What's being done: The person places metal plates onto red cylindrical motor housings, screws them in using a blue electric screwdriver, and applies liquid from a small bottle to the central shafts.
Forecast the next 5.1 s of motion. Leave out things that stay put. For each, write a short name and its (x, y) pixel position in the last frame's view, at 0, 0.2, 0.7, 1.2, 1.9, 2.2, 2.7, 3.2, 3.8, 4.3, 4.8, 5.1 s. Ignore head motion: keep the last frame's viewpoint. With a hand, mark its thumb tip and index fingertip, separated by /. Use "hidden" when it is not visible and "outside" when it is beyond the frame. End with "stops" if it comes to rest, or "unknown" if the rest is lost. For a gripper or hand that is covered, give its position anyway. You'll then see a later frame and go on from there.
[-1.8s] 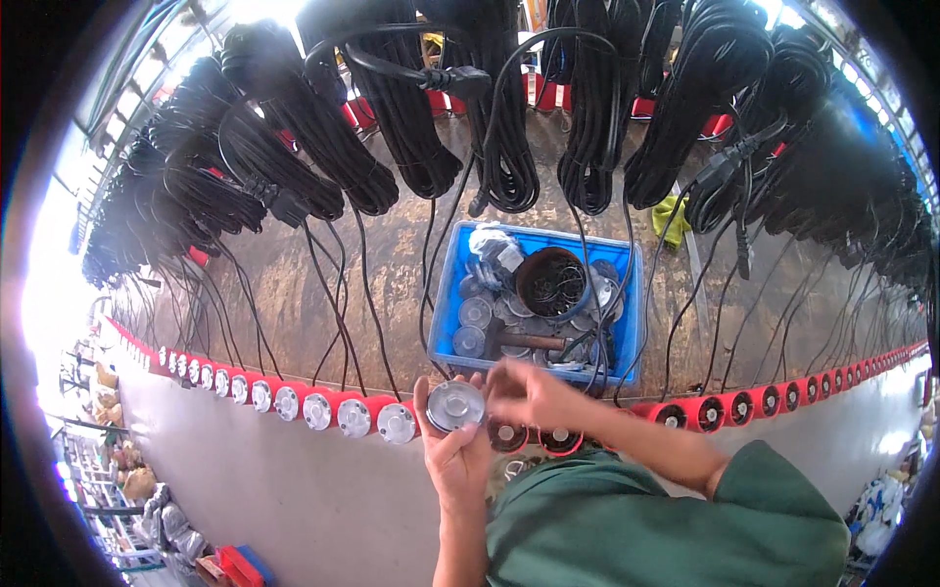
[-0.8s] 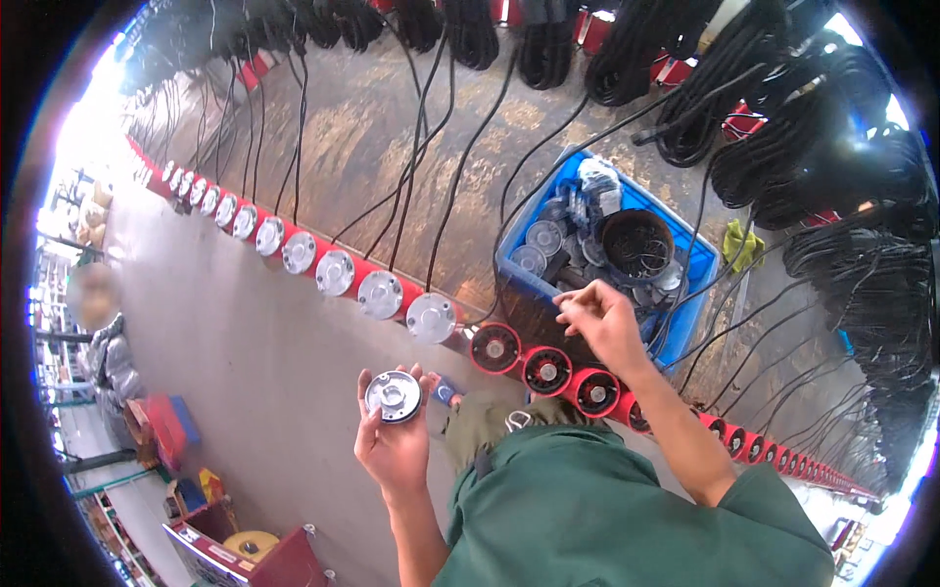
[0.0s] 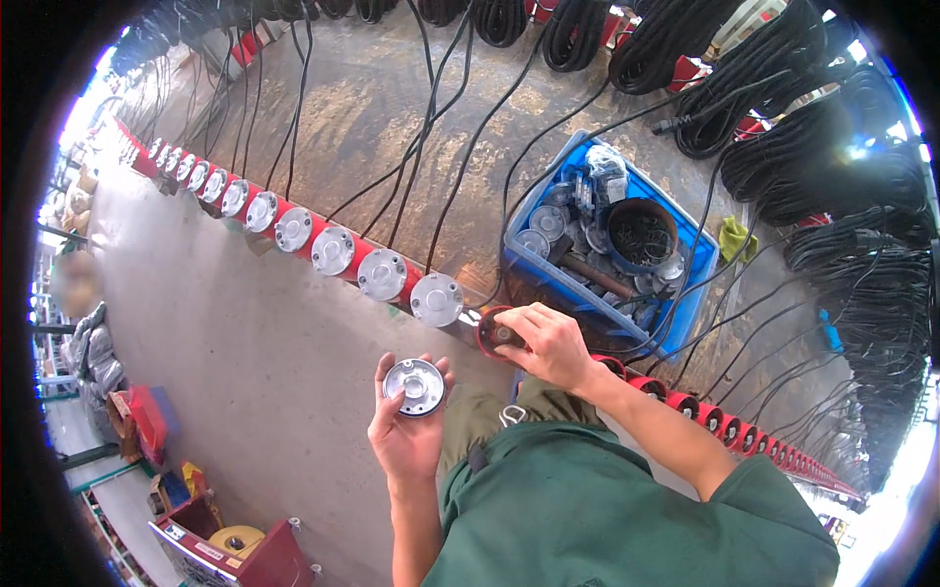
round silver metal plate: (413, 387) (416, 390) (450, 387) (457, 381) (473, 382) (486, 383) (518, 385) (507, 337) stops
left hand: (397, 395)/(388, 354) (402, 396)/(393, 357) (434, 389)/(431, 354) (440, 380)/(446, 348) (455, 379)/(463, 349) (465, 383)/(468, 356) (506, 410)/(486, 372) (515, 378)/(472, 315) (522, 369)/(479, 307) (514, 367)/(486, 310) (511, 366)/(497, 319) (507, 367)/(501, 326)
right hand: (504, 350)/(501, 321) (507, 350)/(502, 320) (519, 360)/(523, 331) (525, 345)/(523, 330) (546, 362)/(541, 346) (525, 404)/(521, 370) (541, 391)/(544, 374) (532, 337)/(529, 323) (541, 329)/(537, 315) (534, 344)/(528, 327) (532, 342)/(526, 326) (561, 299)/(559, 290)

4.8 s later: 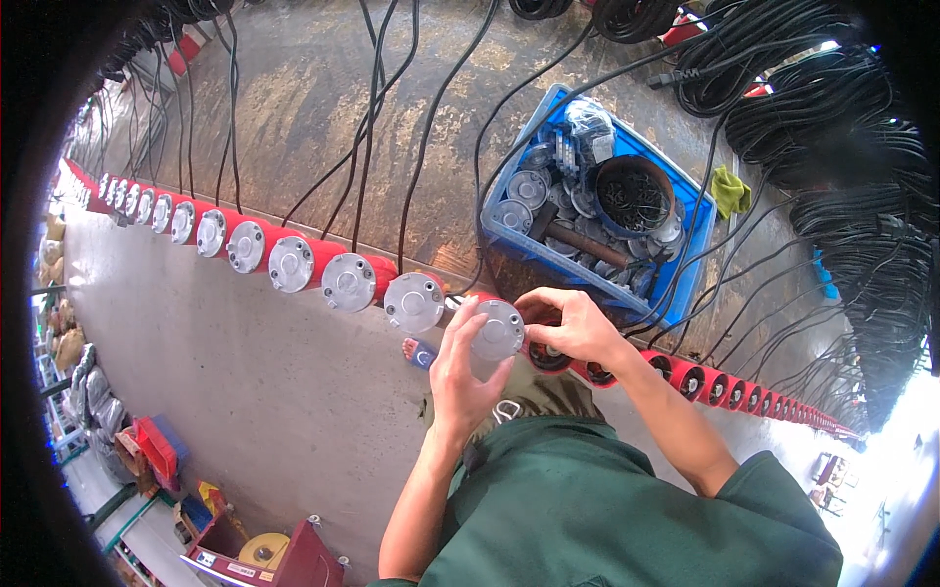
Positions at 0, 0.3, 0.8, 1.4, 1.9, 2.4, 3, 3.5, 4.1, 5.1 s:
round silver metal plate: (495, 330) (493, 330) (490, 328) (494, 326) (499, 323) (501, 318) (500, 324) (488, 313) (478, 325) (475, 342)
hammer with dark handle: (568, 236) (568, 236) (552, 218) (543, 332) (538, 317) (564, 318) (546, 316) (559, 225) (565, 212) (565, 212)
left hand: (504, 359)/(483, 313) (500, 360)/(489, 319) (522, 345)/(468, 293) (530, 332)/(479, 293) (537, 328)/(467, 291) (541, 325)/(471, 290) (537, 330)/(473, 285) (516, 326)/(468, 284) (498, 336)/(442, 301) (608, 350)/(598, 352)
right hand: (524, 330)/(516, 312) (552, 279)/(548, 267) (584, 240)/(587, 236) (555, 364)/(565, 349) (556, 352)/(567, 340) (557, 355)/(566, 340) (557, 348)/(566, 334) (590, 244)/(588, 240) (617, 264)/(632, 263) (621, 325)/(600, 334)

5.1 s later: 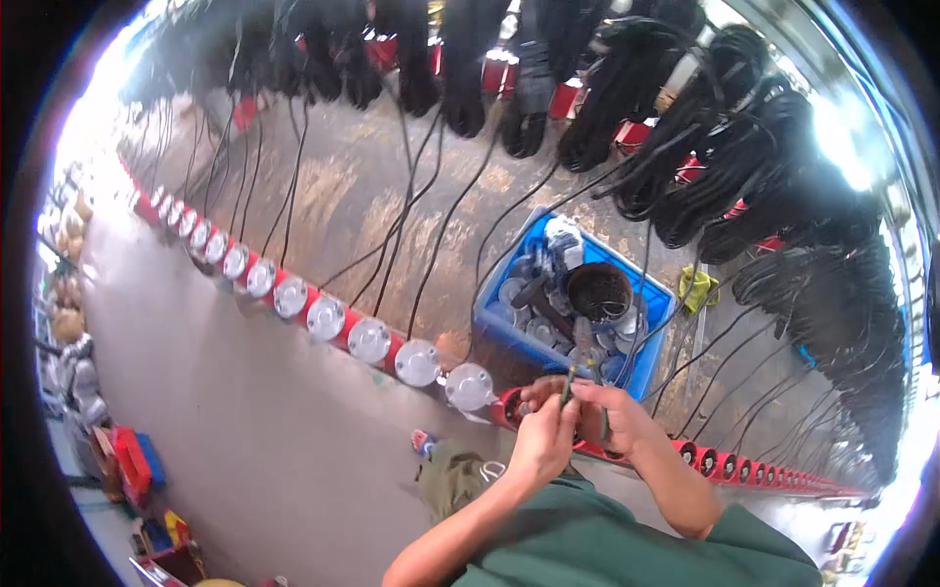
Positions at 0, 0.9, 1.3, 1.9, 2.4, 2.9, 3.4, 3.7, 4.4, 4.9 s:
green-handled pliers: (571, 390) (536, 358) (534, 358) (531, 389) (506, 370) (516, 395) (512, 365) (504, 366) (542, 346) (565, 333)
left hand: (573, 404)/(567, 411) (509, 393)/(469, 367) (507, 392)/(468, 367) (511, 393)/(469, 366) (514, 393)/(471, 366) (515, 388)/(471, 362) (512, 385)/(470, 361) (515, 388)/(474, 361) (493, 396)/(470, 369) (443, 382)/(439, 378)
right hand: (580, 380)/(564, 387) (561, 347)/(540, 337) (559, 340)/(537, 335) (553, 417)/(558, 419) (545, 371)/(519, 354) (541, 410)/(533, 383) (553, 389)/(540, 365) (542, 424)/(544, 404) (432, 368)/(424, 394) (563, 358)/(573, 338)

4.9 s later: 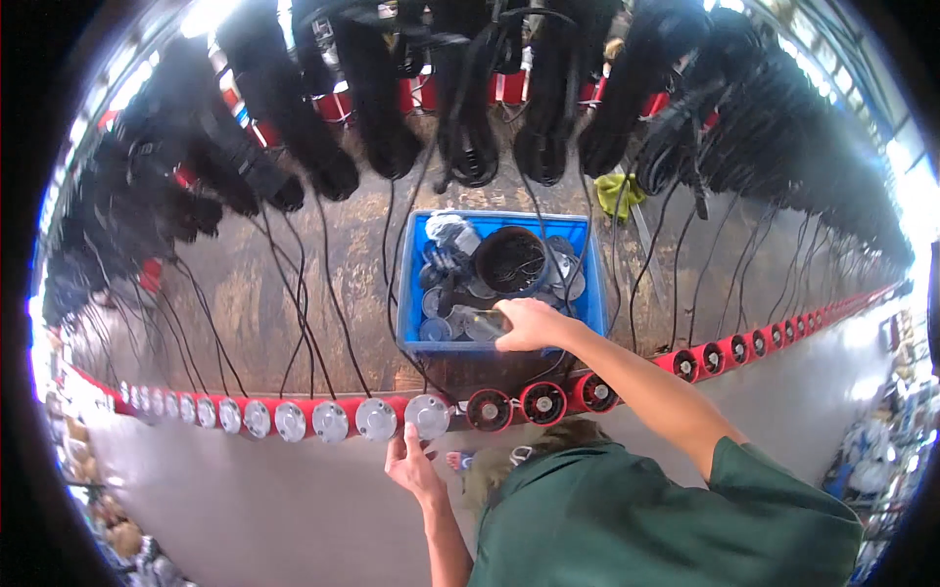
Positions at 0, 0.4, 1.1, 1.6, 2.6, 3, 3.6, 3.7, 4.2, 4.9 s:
round silver metal plate: hidden hidden hidden (507, 357) (465, 401) (430, 480) (426, 489) (427, 487) (428, 489) (436, 479)
left hand: (407, 425)/(406, 422) (432, 329)/(413, 315) (471, 368)/(470, 347) (529, 364)/(488, 324) (474, 423)/(423, 386) (434, 497)/(392, 465) (424, 505)/(391, 480) (424, 503)/(392, 477) (421, 501)/(393, 478) (428, 492)/(402, 468)
right hand: (499, 345)/(503, 320) (515, 328)/(527, 310) (506, 238)/(503, 239) (506, 337)/(501, 325) (488, 271)/(494, 260) (502, 256)/(502, 252) (507, 243)/(507, 240) (508, 242)/(509, 239) (509, 328)/(506, 329) (501, 414)/(483, 402)

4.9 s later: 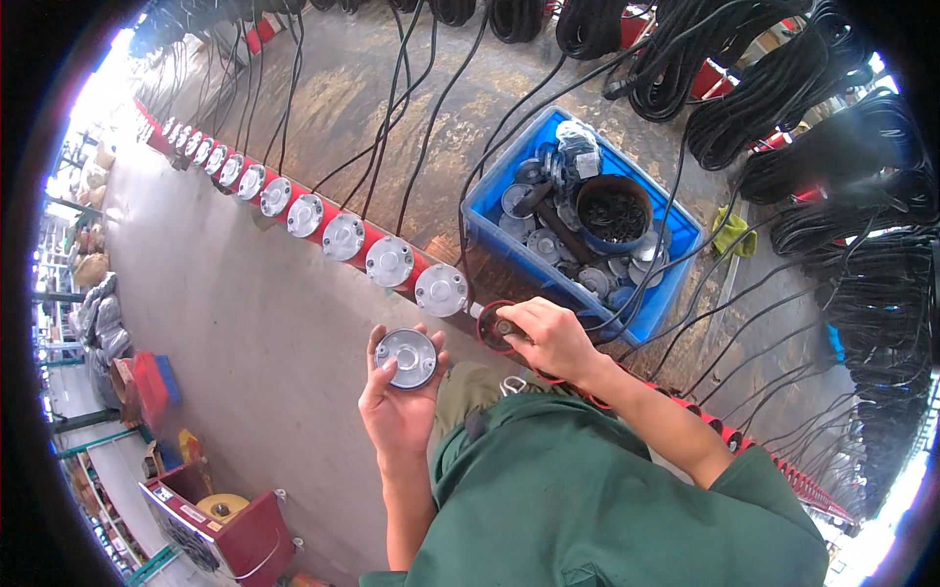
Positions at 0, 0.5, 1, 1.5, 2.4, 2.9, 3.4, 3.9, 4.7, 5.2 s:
round silver metal plate: (405, 358) (435, 361) (500, 365) (502, 330) (504, 328) (504, 328) (501, 329) (504, 327) (512, 335) (517, 342)
left hand: (389, 365)/(381, 325) (420, 365)/(415, 327) (480, 378)/(489, 358) (516, 362)/(467, 300) (517, 355)/(480, 303) (513, 353)/(488, 311) (513, 356)/(501, 322) (514, 357)/(510, 328) (514, 347)/(483, 318) (533, 354)/(500, 307)
right hand: (509, 339)/(502, 314) (510, 343)/(503, 309) (521, 378)/(523, 357) (523, 326)/(526, 315) (537, 314)/(529, 302) (533, 333)/(523, 313) (530, 331)/(524, 317) (534, 324)/(525, 317) (498, 277)/(499, 279) (515, 280)/(512, 278)

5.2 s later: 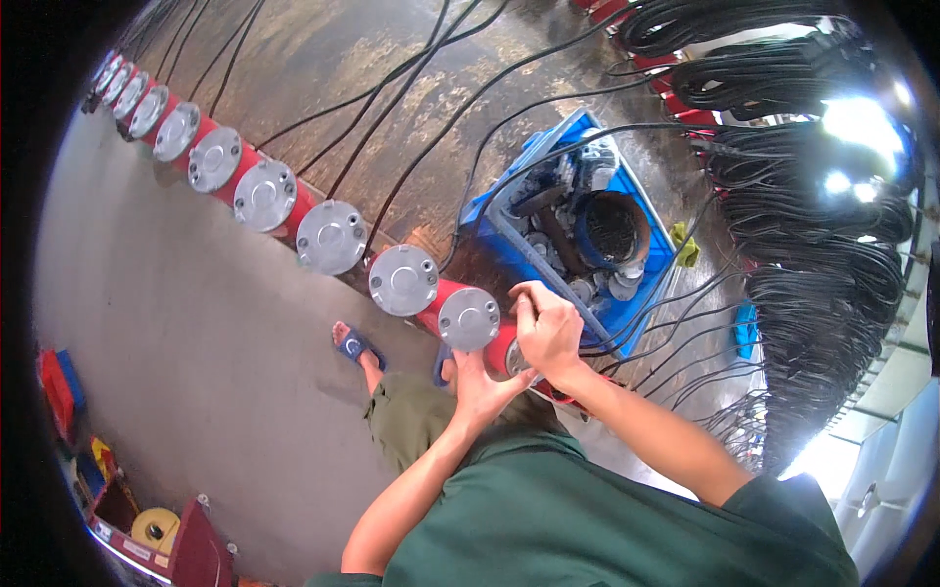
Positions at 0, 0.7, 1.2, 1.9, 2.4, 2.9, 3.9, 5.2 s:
round silver metal plate: (519, 360) (518, 353) (516, 346) stops
hammer with dark handle: hidden (537, 197) (603, 354) (554, 354) (558, 361) (552, 358) (554, 362) (576, 356)
left hand: (534, 372)/(489, 317) (537, 369)/(505, 321) (539, 356)/(509, 317) (537, 355)/(505, 313) (534, 357)/(506, 315) (535, 353)/(508, 315) (537, 355)/(506, 314) (543, 350)/(496, 313)
right hand: (521, 294)/(515, 290) (542, 213)/(546, 208) (597, 382)/(597, 370) (558, 374)/(562, 361) (560, 381)/(564, 365) (557, 378)/(559, 365) (564, 387)/(567, 370) (582, 387)/(584, 384)

